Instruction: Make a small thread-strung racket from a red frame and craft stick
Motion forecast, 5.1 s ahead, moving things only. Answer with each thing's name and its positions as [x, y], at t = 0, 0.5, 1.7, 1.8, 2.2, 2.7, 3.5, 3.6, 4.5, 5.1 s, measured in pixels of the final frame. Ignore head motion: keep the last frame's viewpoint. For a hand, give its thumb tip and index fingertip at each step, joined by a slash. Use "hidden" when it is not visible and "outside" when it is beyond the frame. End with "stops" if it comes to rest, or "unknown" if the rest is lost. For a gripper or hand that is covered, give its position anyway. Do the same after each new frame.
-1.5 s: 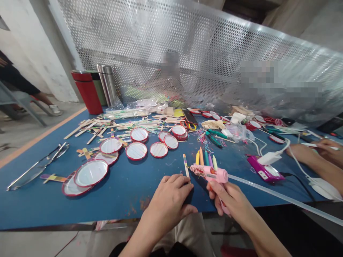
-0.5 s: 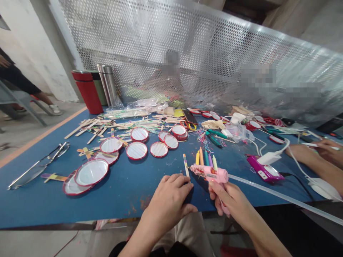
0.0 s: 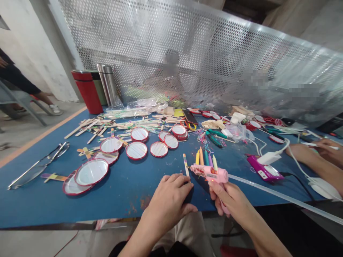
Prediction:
pink hot glue gun: [214, 176] [216, 177] [216, 179] [216, 179] [216, 180] [217, 181] [218, 184] [219, 185] [220, 188] [221, 190]
right hand: [208, 178]/[212, 198] [209, 181]/[215, 202] [210, 184]/[216, 204] [210, 184]/[217, 204] [210, 185]/[218, 206] [211, 186]/[218, 206] [212, 189]/[219, 212] [212, 190]/[221, 214] [213, 193]/[224, 221] [214, 196]/[225, 226]

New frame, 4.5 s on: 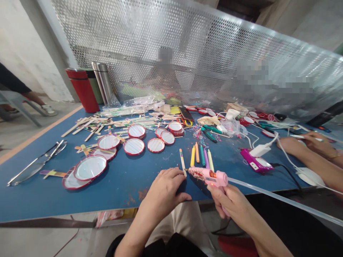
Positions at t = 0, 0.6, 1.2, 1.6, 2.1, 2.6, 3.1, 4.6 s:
right hand: [207, 183]/[216, 208] [208, 185]/[218, 212] [209, 188]/[220, 214] [208, 189]/[220, 217] [208, 191]/[213, 211] [207, 189]/[209, 203] [206, 186]/[222, 215] [203, 179]/[197, 185]

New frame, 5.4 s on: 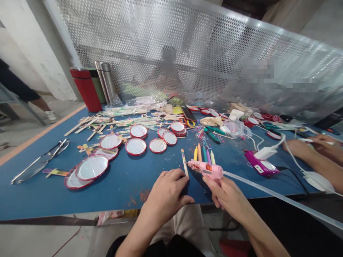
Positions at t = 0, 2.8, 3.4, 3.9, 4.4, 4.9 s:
pink hot glue gun: [210, 171] hidden [221, 183] [238, 174] [245, 153] [258, 155]

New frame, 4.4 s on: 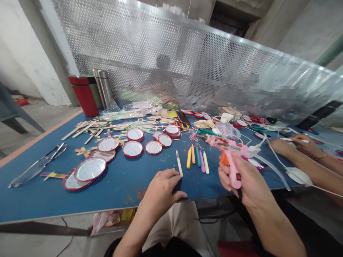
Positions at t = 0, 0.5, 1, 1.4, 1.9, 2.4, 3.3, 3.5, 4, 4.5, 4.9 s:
pink hot glue gun: [228, 150] [243, 153] [231, 159] [225, 160] [227, 162] [227, 165] stops
round red frame with white mesh: [154, 148] [154, 148] [154, 148] [154, 148] [154, 148] [154, 148] [153, 148] [156, 149] [172, 178] stops
left hand: [185, 196]/[183, 180] [183, 193]/[182, 178] [182, 189]/[179, 175] [181, 187]/[178, 175] [179, 186]/[178, 177] [177, 183]/[178, 178] [166, 168]/[169, 175] [157, 161]/[158, 169] [167, 167]/[167, 171] [164, 168]/[164, 172] [165, 167]/[165, 169]
right hand: [230, 152]/[225, 165] [243, 149]/[238, 154] [225, 154]/[228, 161] [223, 162]/[226, 163] [223, 163]/[229, 164] [228, 159]/[238, 169] [160, 152]/[158, 155] [162, 155]/[161, 158] [184, 187]/[178, 187] [170, 189]/[168, 192] [171, 187]/[169, 190]

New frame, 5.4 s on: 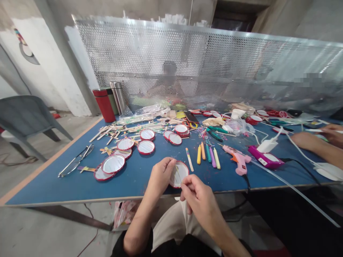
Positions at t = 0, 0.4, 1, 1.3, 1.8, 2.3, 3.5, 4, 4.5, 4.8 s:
round red frame with white mesh: [178, 173] [178, 173] [176, 172] [179, 178] [178, 177] [179, 178] [179, 180] stops
thin thread: hidden hidden hidden hidden hidden hidden [191, 144] [184, 160] [182, 153] [180, 155]
left hand: [175, 160]/[178, 165] [174, 159]/[177, 165] [172, 158]/[175, 165] [178, 163]/[179, 169] [178, 163]/[179, 170] [178, 163]/[179, 170] [179, 164]/[174, 153] [179, 166]/[181, 170] [181, 167]/[180, 159] [181, 166]/[182, 170]
right hand: [182, 183]/[183, 189] [187, 187]/[187, 194] [196, 180]/[198, 191] [211, 136]/[211, 140] unknown

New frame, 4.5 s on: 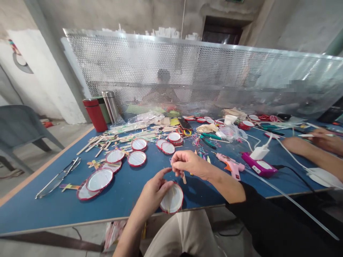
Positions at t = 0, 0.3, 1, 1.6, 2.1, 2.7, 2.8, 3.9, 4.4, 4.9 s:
thin thread: [172, 166] [170, 168] [202, 139] [167, 177] [169, 177] [170, 178] [170, 177] [172, 177] [177, 188] [178, 183]
left hand: [172, 181]/[172, 170] [172, 180]/[174, 183] [168, 176]/[170, 179] [165, 178]/[170, 175] [170, 180]/[176, 177] [170, 179]/[172, 184] [170, 179]/[172, 185] [171, 178]/[171, 184] [169, 179]/[170, 184] [172, 183]/[173, 187]
right hand: [173, 167]/[173, 165] [173, 168]/[172, 168] [200, 140]/[200, 141] [167, 174]/[165, 178] [169, 176]/[173, 181] [170, 176]/[172, 177] [170, 176]/[172, 177] [175, 166]/[177, 170] [184, 190]/[181, 196] [187, 185]/[184, 188]

